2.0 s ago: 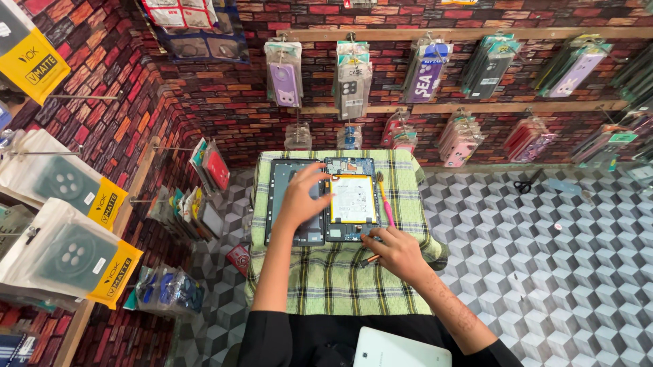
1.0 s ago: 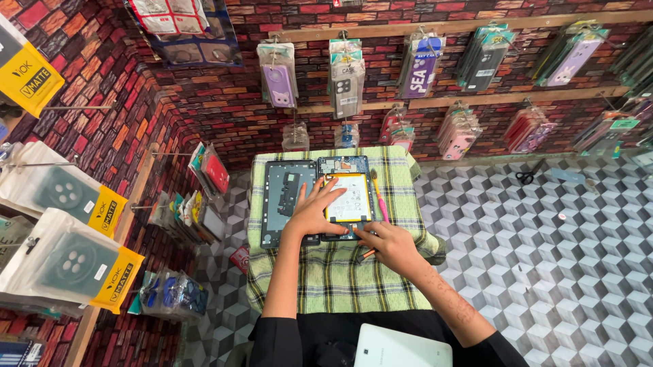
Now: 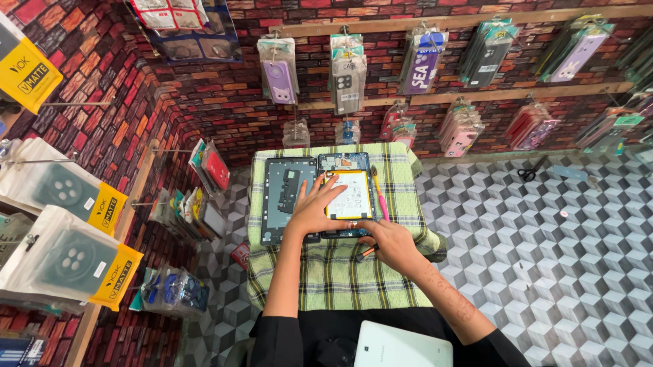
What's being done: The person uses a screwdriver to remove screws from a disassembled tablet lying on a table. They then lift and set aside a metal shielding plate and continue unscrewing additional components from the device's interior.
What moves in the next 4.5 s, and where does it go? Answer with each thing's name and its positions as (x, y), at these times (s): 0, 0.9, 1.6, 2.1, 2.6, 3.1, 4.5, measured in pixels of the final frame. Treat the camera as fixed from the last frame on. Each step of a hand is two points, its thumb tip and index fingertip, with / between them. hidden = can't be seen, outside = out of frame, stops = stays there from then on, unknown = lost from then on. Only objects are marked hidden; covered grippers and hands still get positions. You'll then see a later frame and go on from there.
right hand: (360, 242)/(360, 226) (370, 245)/(363, 237) (361, 240)/(363, 228) (361, 243)/(358, 230) (364, 244)/(365, 243) (369, 247)/(361, 241) (377, 243)/(371, 224)

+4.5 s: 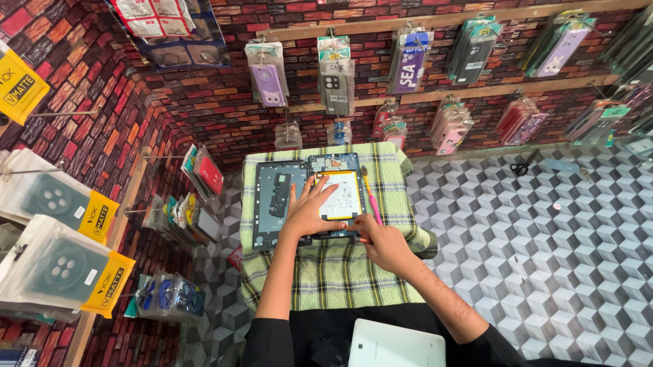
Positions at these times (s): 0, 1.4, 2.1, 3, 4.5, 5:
black shielding plate: (280, 195) (288, 189) (281, 181) (346, 219) (340, 226) (339, 227)
left hand: (345, 233)/(337, 187) (284, 192)/(281, 182) (287, 190)/(282, 185) (335, 223)/(329, 215) (332, 225)/(326, 196) (336, 231)/(325, 198)
right hand: (367, 240)/(360, 222) (362, 256)/(349, 238) (362, 255)/(353, 243) (375, 234)/(364, 210) (362, 238)/(358, 223) (366, 235)/(357, 225)

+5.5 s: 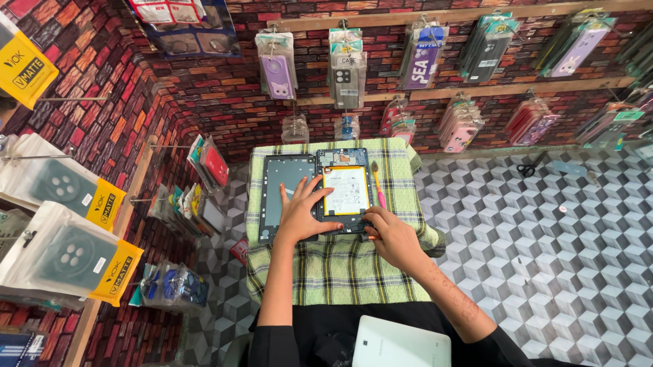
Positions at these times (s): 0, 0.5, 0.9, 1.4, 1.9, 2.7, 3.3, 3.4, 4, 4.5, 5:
black shielding plate: (346, 224) (346, 224) (346, 224) (348, 225) (345, 224) (331, 230) stops
orange and black screwdriver: (368, 238) (368, 238) (368, 238) (368, 238) (368, 238) (368, 238) (375, 206) (375, 196) (357, 181) (329, 190) (326, 193)
left hand: (342, 233)/(332, 193) (341, 228)/(332, 193) (343, 225)/(332, 193) (341, 229)/(324, 176) (331, 226)/(313, 170) (330, 226)/(304, 173) (330, 224)/(305, 172) (330, 223)/(305, 171) (305, 199)/(306, 168) (306, 178)/(303, 170) (307, 175)/(298, 166)
right hand: (367, 232)/(366, 218) (365, 236)/(366, 222) (367, 236)/(359, 222) (372, 238)/(360, 222) (371, 243)/(355, 219) (348, 247)/(334, 224) (380, 194)/(360, 207) (392, 175)/(363, 195) (353, 177)/(350, 174) (328, 194)/(346, 170) (323, 202)/(337, 177)

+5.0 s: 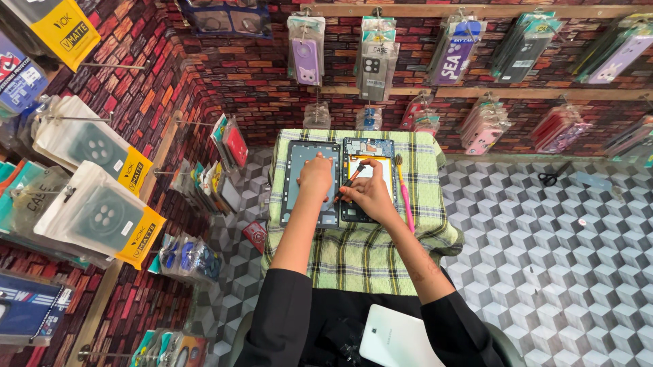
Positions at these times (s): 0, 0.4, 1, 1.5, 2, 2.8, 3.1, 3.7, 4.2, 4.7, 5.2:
orange and black screwdriver: (353, 178) (353, 178) (354, 180) (358, 178) (357, 179) (356, 179) (357, 179) (357, 188) (359, 188) (354, 191) (355, 206)
left hand: (329, 162)/(321, 152) (328, 159)/(319, 152) (326, 163)/(320, 154) (326, 165)/(319, 154) (325, 166)/(322, 154) (325, 162)/(316, 153) (322, 195)/(327, 154) (345, 210)/(325, 158) stops
right hand: (345, 188)/(361, 165) (344, 188)/(361, 166) (346, 185)/(363, 162) (348, 185)/(363, 159) (347, 186)/(362, 160) (345, 186)/(360, 162) (344, 187)/(361, 163) (346, 192)/(365, 169) (348, 192)/(367, 169) (344, 197)/(359, 170) (350, 220)/(364, 193)

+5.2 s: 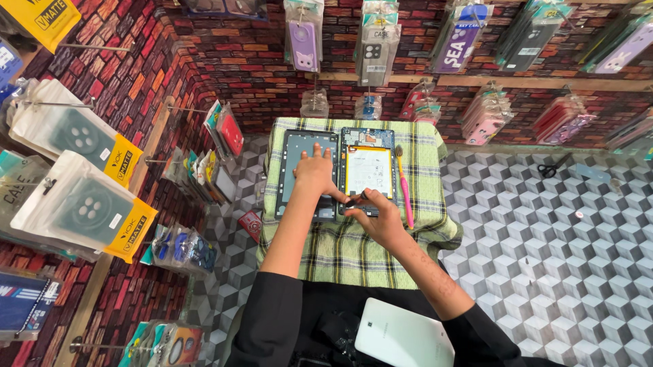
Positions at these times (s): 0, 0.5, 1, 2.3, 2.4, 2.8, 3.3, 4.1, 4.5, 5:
orange and black screwdriver: (355, 201) (346, 192) (345, 193) (354, 191) (356, 194) (356, 191) (350, 188) (347, 189) (368, 161) (354, 169)
left hand: (344, 205)/(324, 148) (341, 203)/(325, 148) (341, 202)/(326, 147) (342, 203)/(335, 145) (343, 204)/(337, 147) (354, 184)/(339, 149) (350, 169)/(338, 148) (343, 198)/(338, 144) (343, 165)/(338, 145) (335, 171)/(339, 145)
right hand: (349, 213)/(364, 186) (347, 205)/(349, 185) (343, 201)/(346, 179) (355, 200)/(365, 180) (350, 207)/(364, 181) (349, 209)/(359, 185) (347, 206)/(358, 182) (345, 202)/(351, 178) (360, 163)/(387, 145) (347, 175)/(368, 162)

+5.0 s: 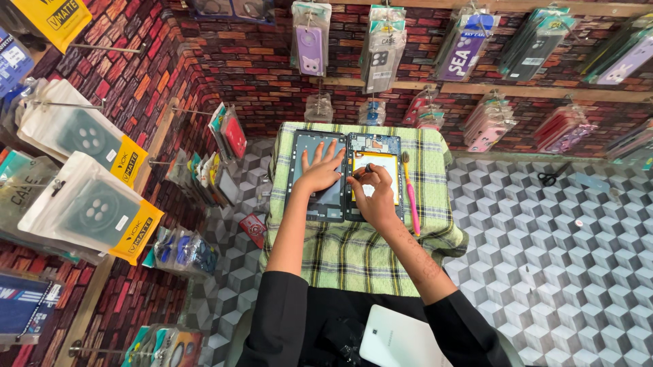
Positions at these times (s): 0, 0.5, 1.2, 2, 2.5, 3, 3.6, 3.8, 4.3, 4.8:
orange and black screwdriver: (359, 173) (360, 175) (423, 189) (424, 199) (423, 199) (423, 200) (423, 199) (427, 197) stops
left hand: (338, 175)/(343, 150) (338, 176)/(343, 150) (361, 192)/(341, 151) (392, 217)/(377, 164) stops
right hand: (352, 180)/(373, 167) (351, 182)/(372, 169) (414, 193)/(446, 177) (415, 204)/(443, 190) (414, 204)/(443, 190) (412, 204)/(441, 190) (412, 203)/(441, 189) (418, 201)/(448, 188) stops

